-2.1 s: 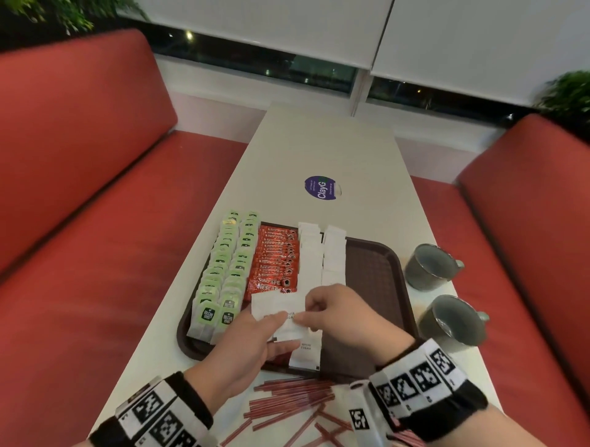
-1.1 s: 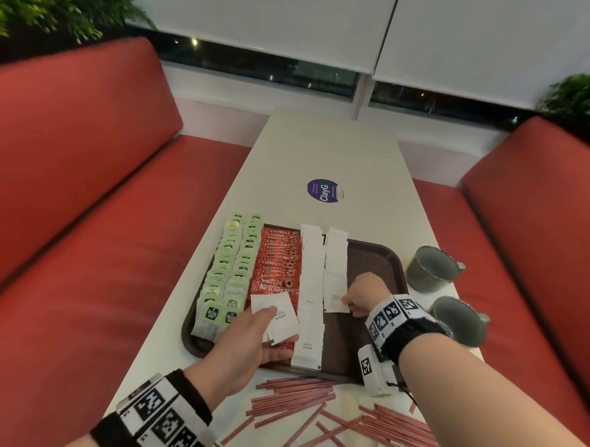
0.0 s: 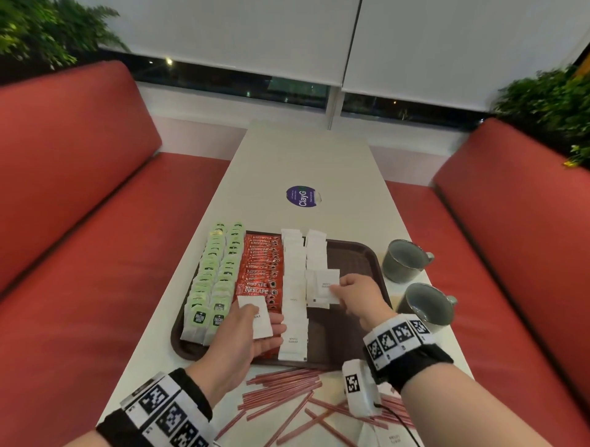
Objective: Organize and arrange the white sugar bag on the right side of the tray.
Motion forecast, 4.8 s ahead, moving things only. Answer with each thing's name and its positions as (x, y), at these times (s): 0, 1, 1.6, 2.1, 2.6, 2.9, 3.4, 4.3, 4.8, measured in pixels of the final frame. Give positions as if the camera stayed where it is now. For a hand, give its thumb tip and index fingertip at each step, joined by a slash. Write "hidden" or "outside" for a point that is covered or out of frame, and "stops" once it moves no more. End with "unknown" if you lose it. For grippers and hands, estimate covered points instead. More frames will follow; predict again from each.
first stack of white sugar packets: (255, 315) (281, 310) (322, 315) stops
second stack of white sugar packets: hidden hidden hidden outside outside outside outside outside (391, 435)
left hand: (255, 303)/(264, 295) (284, 304)/(289, 293) (207, 340)/(209, 333) (265, 363)/(270, 359) outside outside (386, 441)/(365, 418) outside/(385, 410) (393, 426)/(396, 428)
right hand: (333, 286)/(337, 292) (290, 303)/(294, 302) (331, 308)/(335, 315) (427, 397)/(435, 394) outside outside outside outside outside/(416, 433)

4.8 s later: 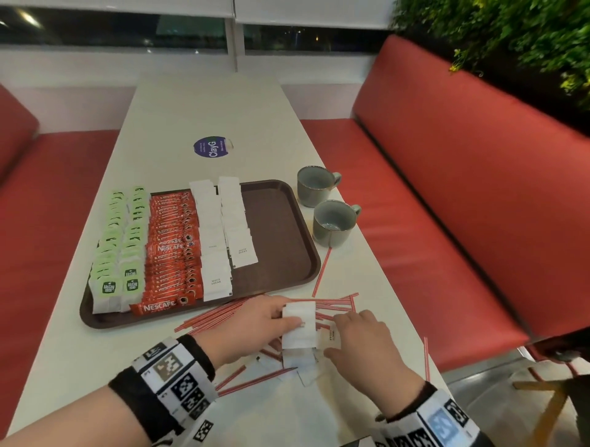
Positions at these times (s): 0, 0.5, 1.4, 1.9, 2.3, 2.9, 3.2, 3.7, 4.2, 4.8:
second stack of white sugar packets: (299, 324) (259, 319) (272, 290) (250, 305) (230, 318) (228, 328) (244, 311) (245, 332) stops
white sugar packet: (330, 337) (327, 343) (286, 284) (268, 282) hidden hidden hidden hidden hidden hidden
white sugar packet: hidden (294, 350) (294, 350) (294, 350) (294, 350) (286, 352) (292, 319) hidden hidden hidden
white sugar packet: hidden hidden hidden hidden hidden hidden hidden hidden (318, 355) (336, 358)
left hand: (303, 318)/(307, 320) (256, 326)/(268, 309) (280, 313)/(292, 284) (246, 279)/(274, 277) (250, 320)/(262, 324) (245, 333)/(253, 330) (263, 293)/(271, 314) (259, 333)/(270, 335) (258, 332)/(269, 332) (260, 330)/(270, 330)
right hand: (325, 341)/(331, 320) (326, 355)/(333, 325) (273, 304)/(281, 287) (274, 269)/(273, 269) (287, 326)/(291, 315) (308, 373)/(311, 375) (311, 307)/(312, 318) (323, 346)/(324, 332) (327, 356)/(332, 347) (355, 357)/(345, 354)

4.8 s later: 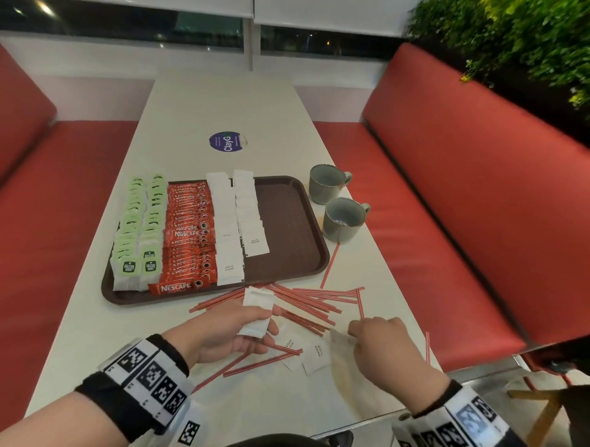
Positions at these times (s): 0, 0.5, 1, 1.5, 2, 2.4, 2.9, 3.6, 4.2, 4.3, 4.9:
second stack of white sugar packets: (257, 312) (296, 305) (249, 314) (241, 324) (265, 304) (261, 311) (230, 309) (203, 325) (275, 303) (282, 321) (199, 338)
white sugar packet: (343, 345) (320, 327) hidden hidden hidden hidden hidden hidden hidden hidden hidden
white sugar packet: (315, 355) (315, 355) (315, 355) (311, 348) (308, 311) (269, 294) hidden hidden hidden hidden hidden
white sugar packet: hidden hidden (282, 343) (282, 343) (282, 343) (282, 343) (282, 343) (259, 346) (302, 296) (302, 296) hidden
second bunch of red straws: (304, 305) (304, 305) (304, 305) (304, 305) (304, 305) (304, 305) (304, 305) (304, 305) (304, 305) (304, 305) (324, 299)
left hand: (273, 312)/(282, 314) (318, 334)/(320, 318) (270, 310)/(275, 311) (266, 317)/(263, 316) (285, 284)/(291, 301) (261, 254)/(296, 298) (249, 321)/(261, 305) (222, 319)/(229, 316) (307, 313)/(307, 303) (302, 322)/(314, 313) (229, 349)/(227, 329)
right hand: (361, 344)/(352, 341) (325, 313)/(321, 316) (316, 368)/(309, 340) (331, 367)/(332, 367) (321, 299)/(323, 312) (294, 295)/(280, 289) (322, 298)/(310, 296) (293, 336)/(288, 322) (303, 283)/(288, 291) (294, 291)/(279, 296) (262, 328)/(256, 299)

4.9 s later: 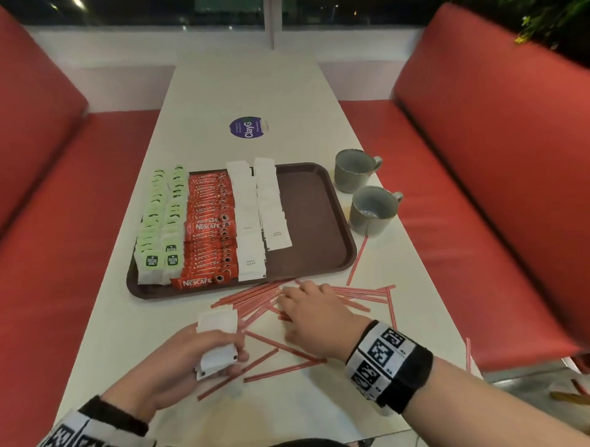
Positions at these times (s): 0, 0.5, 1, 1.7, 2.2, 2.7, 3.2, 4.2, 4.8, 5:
second stack of white sugar packets: (217, 342) (197, 337) (242, 280) (226, 267) (238, 263) (228, 268) (239, 264) (240, 257) (243, 248) (232, 249)
white sugar packet: hidden hidden hidden hidden (258, 255) (276, 249) hidden hidden hidden hidden
white sugar packet: hidden hidden hidden hidden hidden hidden (257, 260) (275, 252) hidden hidden
second bunch of red straws: (350, 299) (318, 315) (305, 317) stops
left hand: (246, 358)/(247, 330) (214, 327)/(224, 322) (255, 273)/(260, 262) (234, 266)/(241, 252) (251, 258)/(257, 243) (233, 272)/(242, 253) (250, 258)/(256, 245) (243, 252)/(250, 238) (251, 239)/(257, 224) (235, 238)/(245, 231)
right hand: (284, 327)/(277, 296) (336, 297)/(338, 273) (250, 281)/(256, 274) (283, 241)/(286, 240) (267, 254)/(269, 252) (284, 245)/(286, 244) (262, 260)/(266, 260) (277, 257)/(288, 238) (262, 240)/(266, 239) (271, 240)/(277, 240)

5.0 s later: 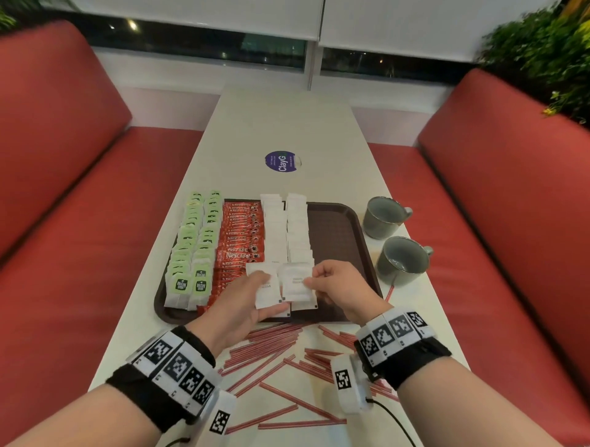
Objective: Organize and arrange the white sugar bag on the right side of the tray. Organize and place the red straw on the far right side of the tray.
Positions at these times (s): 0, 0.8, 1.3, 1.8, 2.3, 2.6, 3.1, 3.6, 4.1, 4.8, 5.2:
second stack of white sugar packets: (265, 285) (276, 286) (274, 283) (295, 285) (307, 297) stops
white sugar packet: (296, 282) (306, 293) hidden hidden hidden hidden hidden hidden hidden hidden hidden
white sugar packet: hidden hidden (309, 289) (304, 308) hidden hidden hidden hidden hidden hidden hidden
first bunch of red straws: (264, 344) (264, 344) (264, 344) (264, 344) (264, 344) (264, 344) (283, 338) (286, 351) (245, 384) (244, 372) (243, 360)
second bunch of red straws: (318, 363) (318, 363) (318, 363) (318, 363) (318, 363) (318, 363) (343, 366) (322, 378) (261, 433) outside outside
left hand: (270, 275)/(281, 270) (281, 281)/(286, 268) (269, 272)/(279, 267) (295, 281)/(289, 290) (302, 294)/(305, 278) (311, 290)/(309, 267) (274, 347)/(281, 337) (249, 364)/(273, 356) (234, 345)/(246, 327) (227, 368)/(238, 365) (243, 360)/(252, 357)
right hand: (303, 281)/(310, 282) (313, 276)/(317, 281) (308, 288)/(319, 291) (310, 290)/(325, 292) (398, 311)/(387, 300) (400, 318)/(383, 303) (377, 345)/(367, 340) (348, 366)/(335, 357) (265, 390)/(273, 370) (262, 367)/(258, 357) (259, 358)/(256, 346)

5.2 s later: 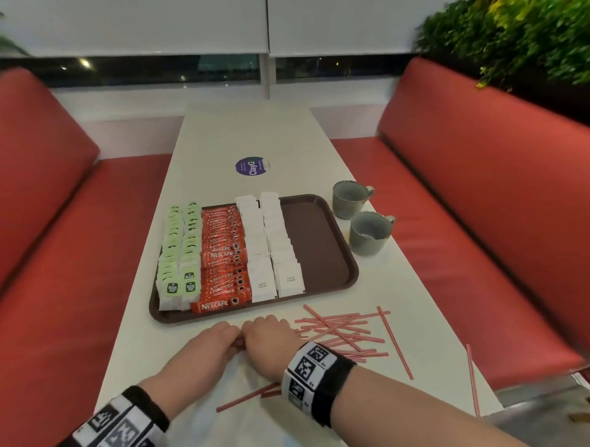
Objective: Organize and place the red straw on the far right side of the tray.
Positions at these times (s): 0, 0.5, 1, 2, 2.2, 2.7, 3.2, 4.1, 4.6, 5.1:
first bunch of red straws: (241, 340) (276, 232) (282, 247) (304, 201) (300, 202) (308, 222) stops
second bunch of red straws: (339, 335) (339, 335) (339, 335) (339, 335) (339, 335) (339, 335) (294, 340) (285, 372) (290, 295) (319, 257)
single red straw: (202, 378) (202, 378) (202, 378) (202, 378) (202, 378) (202, 372) (199, 375) (197, 342) (245, 334) hidden
left hand: (240, 340)/(249, 336) (247, 266)/(272, 286) (278, 246)/(295, 243) (174, 311)/(187, 315) (181, 314)/(192, 316) (190, 354)/(193, 340) (181, 362)/(184, 371) (174, 356)/(190, 347) (277, 301)/(266, 282) (314, 303)/(322, 277)
right hand: (255, 335)/(251, 327) (252, 238)/(254, 250) (257, 251)/(262, 249) (303, 212)/(309, 217) (301, 220)/(305, 215) (286, 208)/(293, 211) (301, 404)/(303, 333) (301, 350)/(285, 342) (288, 295)/(286, 301) (298, 264)/(288, 253)

